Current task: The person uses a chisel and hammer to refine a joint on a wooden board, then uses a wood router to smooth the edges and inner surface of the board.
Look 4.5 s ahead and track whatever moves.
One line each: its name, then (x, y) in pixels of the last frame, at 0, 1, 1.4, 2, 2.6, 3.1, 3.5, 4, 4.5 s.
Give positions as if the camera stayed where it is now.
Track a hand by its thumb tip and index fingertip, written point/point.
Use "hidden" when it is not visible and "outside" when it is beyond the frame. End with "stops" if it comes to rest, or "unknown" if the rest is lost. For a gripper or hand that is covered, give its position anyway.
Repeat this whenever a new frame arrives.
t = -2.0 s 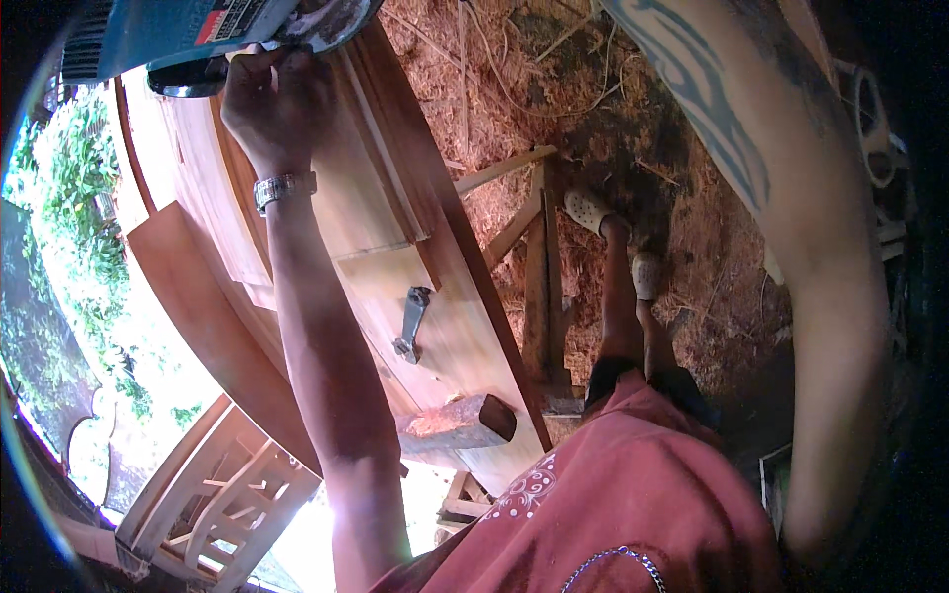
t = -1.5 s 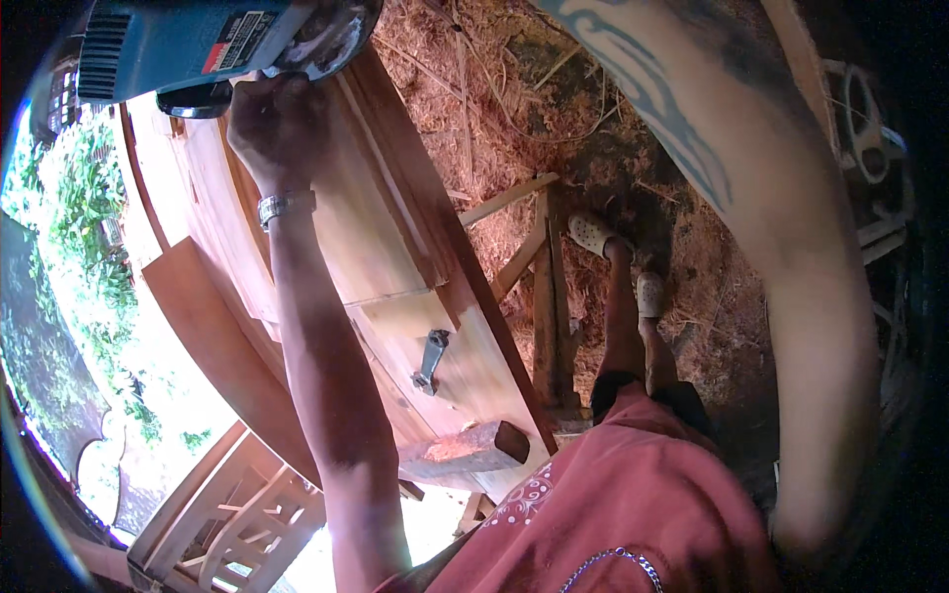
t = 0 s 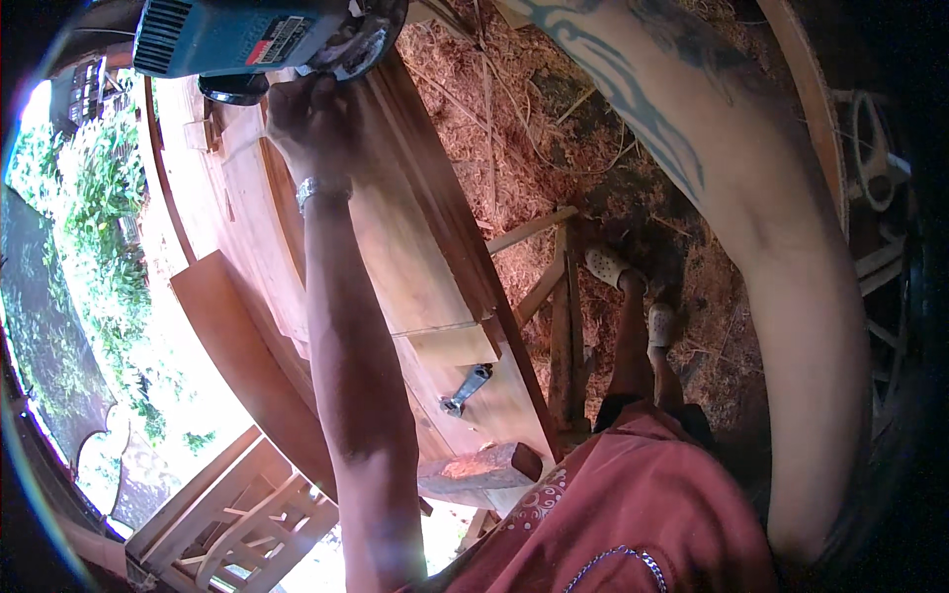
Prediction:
teal wood router: (259, 37) (362, 18) (344, 5) hidden hidden hidden hidden hidden hidden
pale wooden board with tenons: (405, 230) (405, 230) (405, 230) (405, 230) (385, 181) (343, 186) (293, 199) (256, 282) (237, 355)
left hand: (326, 77)/(321, 87) (310, 98)/(330, 85) (248, 114)/(276, 93) unknown

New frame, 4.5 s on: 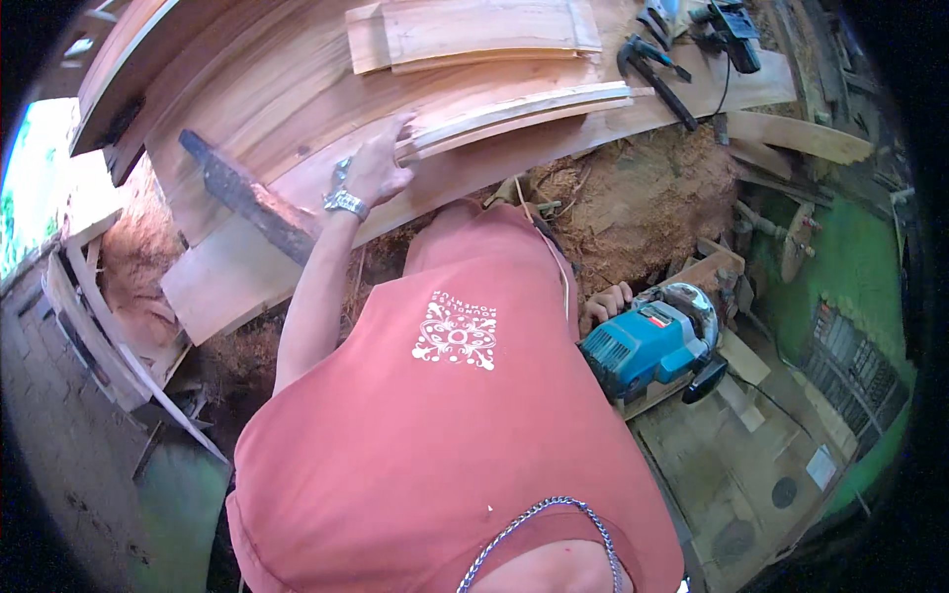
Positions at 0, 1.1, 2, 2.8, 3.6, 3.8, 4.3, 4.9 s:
teal wood router: (652, 342) (634, 323) (620, 334) (637, 339) (629, 341) (625, 353) (599, 353) (541, 301)
pale wooden board with tenons: (512, 122) (259, 136) (269, 95) stops
pinkish wooden board with tenons: (474, 33) (474, 33) (487, 59) (505, 135) (522, 117) (533, 113) (523, 142) (523, 142)
left hand: (406, 164)/(412, 118) (219, 158)/(224, 131) (446, 46)/(440, 7) (404, 126)/(401, 105) (463, 108)/(454, 73) (508, 88)/(481, 59) (523, 139)/(509, 109) (566, 257)/(566, 237)
right hand: (633, 301)/(630, 300) (632, 287)/(627, 282) (627, 302)/(623, 290) (627, 294)/(622, 293) (618, 301)/(613, 299) (614, 315)/(607, 312) (588, 321)/(580, 319) (550, 284)/(536, 292)

